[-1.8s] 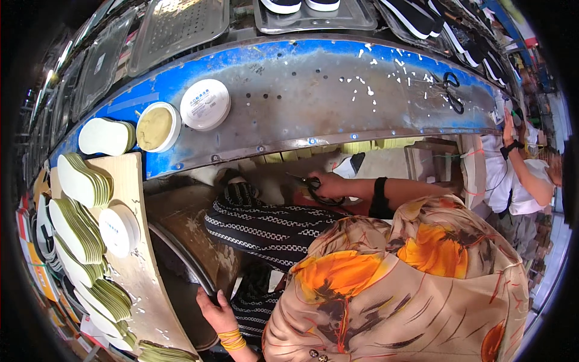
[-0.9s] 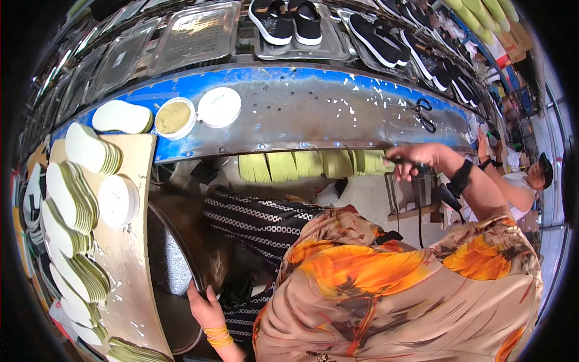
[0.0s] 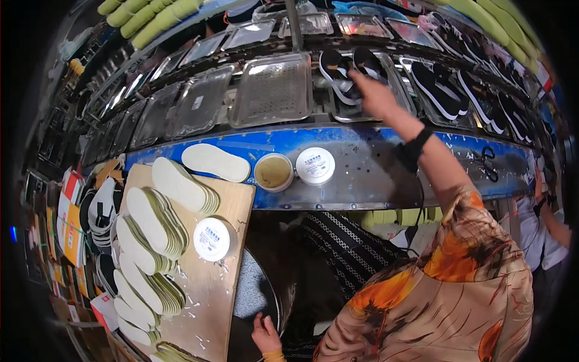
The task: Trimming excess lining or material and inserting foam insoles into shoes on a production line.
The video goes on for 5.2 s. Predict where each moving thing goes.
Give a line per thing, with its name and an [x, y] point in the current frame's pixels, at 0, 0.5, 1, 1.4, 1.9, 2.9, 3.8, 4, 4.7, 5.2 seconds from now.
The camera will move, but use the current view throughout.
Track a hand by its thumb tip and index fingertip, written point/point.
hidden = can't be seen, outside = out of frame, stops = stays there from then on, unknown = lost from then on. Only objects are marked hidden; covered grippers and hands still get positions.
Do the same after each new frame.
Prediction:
large black scissors: [348, 88] [335, 88] [308, 245] outside [250, 291] [259, 356] [368, 162] [365, 169] hidden hidden
pair of black slip-ons with tan patches: [351, 71] [348, 74] [241, 204] [231, 326] [238, 328] outside outside [239, 340] [235, 335] [235, 335]
green and white foam insole: hidden hidden hidden hidden hidden hidden hidden hidden [130, 245] [98, 281]
green and white foam insole: hidden hidden hidden hidden hidden hidden hidden hidden [141, 213] [109, 221]
left hand: [268, 318]/[263, 316] [267, 315]/[267, 312] [256, 328]/[249, 318] [252, 357]/[244, 359] [244, 346]/[247, 346] outside outside [246, 354]/[252, 357] [165, 263]/[149, 260] [111, 310]/[112, 309]
right hand: [364, 98]/[350, 73] [348, 89]/[336, 66] [281, 237]/[243, 216] [293, 352]/[261, 357] [253, 298]/[244, 290] outside/[250, 348] [369, 155]/[373, 140] [360, 160]/[360, 145] [172, 236]/[169, 230] [134, 199]/[115, 198]

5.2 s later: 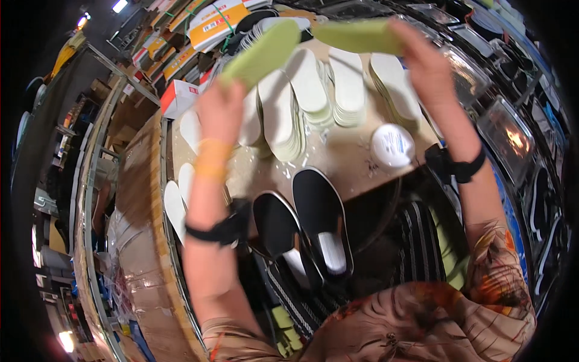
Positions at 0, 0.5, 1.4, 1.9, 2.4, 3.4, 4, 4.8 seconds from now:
pair of black slip-ons with tan patches: [303, 231] [303, 231] [303, 231] [300, 225] [276, 251] hidden hidden hidden
pair of plain black shoes: hidden hidden hidden hidden hidden hidden [529, 170] [318, 223]
green and white foam insole: [260, 56] [250, 319] [299, 282] [286, 249] hidden hidden hidden hidden
green and white foam insole: [357, 36] [393, 254] [334, 251] [321, 231] hidden hidden hidden hidden
left hand: [237, 88]/[232, 90] [217, 341]/[219, 337] [307, 314]/[309, 297] [305, 273]/[298, 266] [271, 275]/[268, 264] [342, 251]/[338, 236] [329, 246]/[327, 240] [281, 251]/[287, 233]
right hand: [406, 55]/[395, 34] [457, 234]/[445, 218] [354, 280]/[343, 274] [338, 264]/[339, 261] [384, 229]/[379, 223] [460, 191]/[458, 182] [525, 188]/[531, 181] [341, 284]/[343, 280]

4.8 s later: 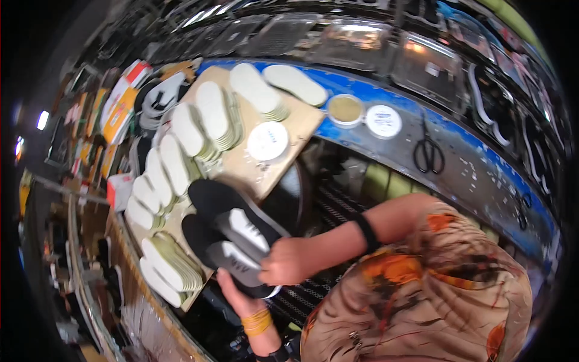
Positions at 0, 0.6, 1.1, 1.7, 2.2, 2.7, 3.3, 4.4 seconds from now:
large black scissors: [427, 148] [423, 144] [414, 137] [292, 242] [304, 239] [279, 261] [286, 262] [418, 145]
pair of plain black shoes: [233, 237] [244, 245] [231, 276] [269, 299] [256, 281] [222, 285] [227, 282] [240, 245]
left hand: [222, 271]/[225, 256] [237, 256]/[227, 261] [230, 289]/[230, 285] [259, 323]/[253, 321] [247, 305]/[237, 303] [242, 301]/[246, 298] [245, 291]/[252, 291] [244, 262]/[245, 270]
right hand: [275, 277]/[273, 273] [423, 156]/[435, 144] [416, 138]/[403, 130] [308, 254]/[288, 234] [320, 252]/[301, 231] [298, 274]/[278, 251] [304, 271]/[289, 252] [417, 152]/[422, 137]

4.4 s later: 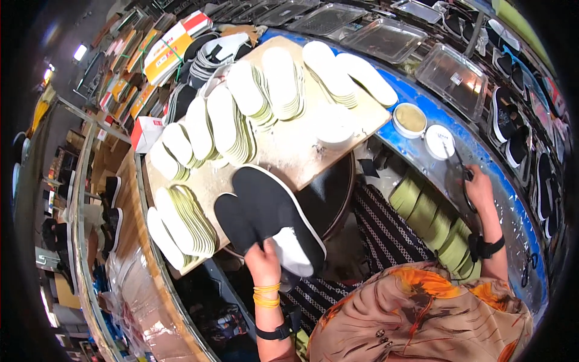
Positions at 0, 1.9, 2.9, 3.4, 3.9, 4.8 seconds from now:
large black scissors: [465, 174] hidden hidden hidden hidden [480, 193]
pair of plain black shoes: [270, 222] [279, 222] [279, 222] [266, 228] [221, 356] hidden
green and white foam insole: [244, 88] [227, 311] [246, 84] stops
green and white foam insole: [280, 77] [357, 199] [275, 72] stops
left hand: [269, 241]/[266, 249] [197, 332]/[202, 330] [271, 116]/[262, 109] [329, 270]/[305, 244] [257, 357]/[246, 358] [221, 340]/[210, 331]
right hand: [463, 180]/[470, 167] [418, 156]/[403, 148] [285, 106]/[281, 107] [314, 217]/[302, 190] [328, 164]/[310, 143] [335, 207]/[324, 194]

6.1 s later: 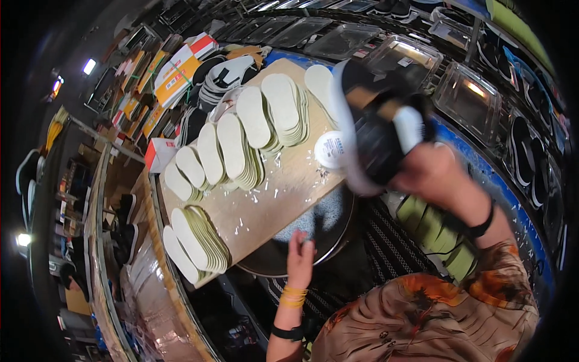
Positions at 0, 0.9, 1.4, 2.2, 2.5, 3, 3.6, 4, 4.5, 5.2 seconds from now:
large black scissors: hidden [473, 198] [474, 182] [296, 259] [299, 262] [455, 184] hidden hidden hidden hidden
pair of black slip-ons with tan patches: [380, 127] [284, 240] [257, 267] [278, 291] [283, 284] [266, 275] [276, 240] stops
green and white foam insole: hidden hidden hidden hidden hidden hidden [207, 154] [207, 154] [206, 146] [229, 312]
green and white foam insole: hidden hidden hidden hidden hidden hidden [230, 145] [230, 145] [229, 140] [342, 223]
left hand: [305, 243]/[298, 232] [279, 250]/[266, 250] [258, 284]/[257, 276] [273, 302]/[276, 291] [279, 300]/[281, 290] [279, 291]/[281, 282] [279, 260]/[272, 257] [249, 242]/[250, 226] [229, 175]/[224, 162] [189, 323]/[197, 322]
right hand: [401, 182]/[410, 177] [477, 209]/[480, 199] [469, 197]/[463, 173] [304, 272]/[302, 247] [305, 278]/[299, 249] [453, 193]/[458, 177] [386, 206]/[380, 185] [286, 212]/[281, 202] [245, 177]/[246, 173] [380, 169]/[367, 152]

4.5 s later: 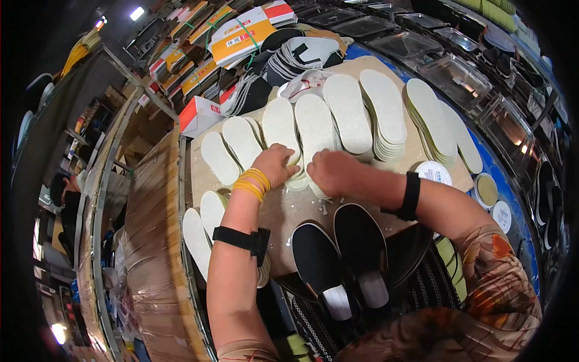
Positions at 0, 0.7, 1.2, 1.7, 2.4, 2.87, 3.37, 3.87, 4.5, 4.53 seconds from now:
pair of black slip-ons with tan patches: [342, 261] [342, 261] [342, 261] [346, 269] [344, 290] [140, 210] hidden hidden [148, 240] [148, 240]
pair of plain black shoes: [556, 230] [556, 230] [556, 230] [556, 230] [556, 230] [556, 230] [556, 230] [543, 169] [366, 266] [359, 268]
green and white foam insole: [280, 127] [282, 354] [345, 313] [328, 287] hidden hidden hidden hidden hidden hidden
green and white foam insole: [315, 129] [444, 274] [387, 318] [375, 280] hidden hidden hidden hidden hidden hidden
left hand: [297, 170]/[292, 152] [217, 356]/[226, 353] [342, 336]/[345, 317] [324, 303]/[329, 292] [331, 294]/[327, 279] [124, 212]/[123, 214] [338, 299]/[341, 290] [352, 285]/[344, 287] [335, 289]/[325, 274] [327, 292]/[313, 279]
right hand: [319, 180]/[321, 175] [501, 232]/[492, 210] [395, 339]/[378, 337] [391, 299]/[386, 295] [429, 283]/[421, 273] [448, 247]/[445, 238] [505, 209]/[505, 194] [527, 181]/[528, 177] [395, 320]/[400, 313] [380, 326]/[383, 318]

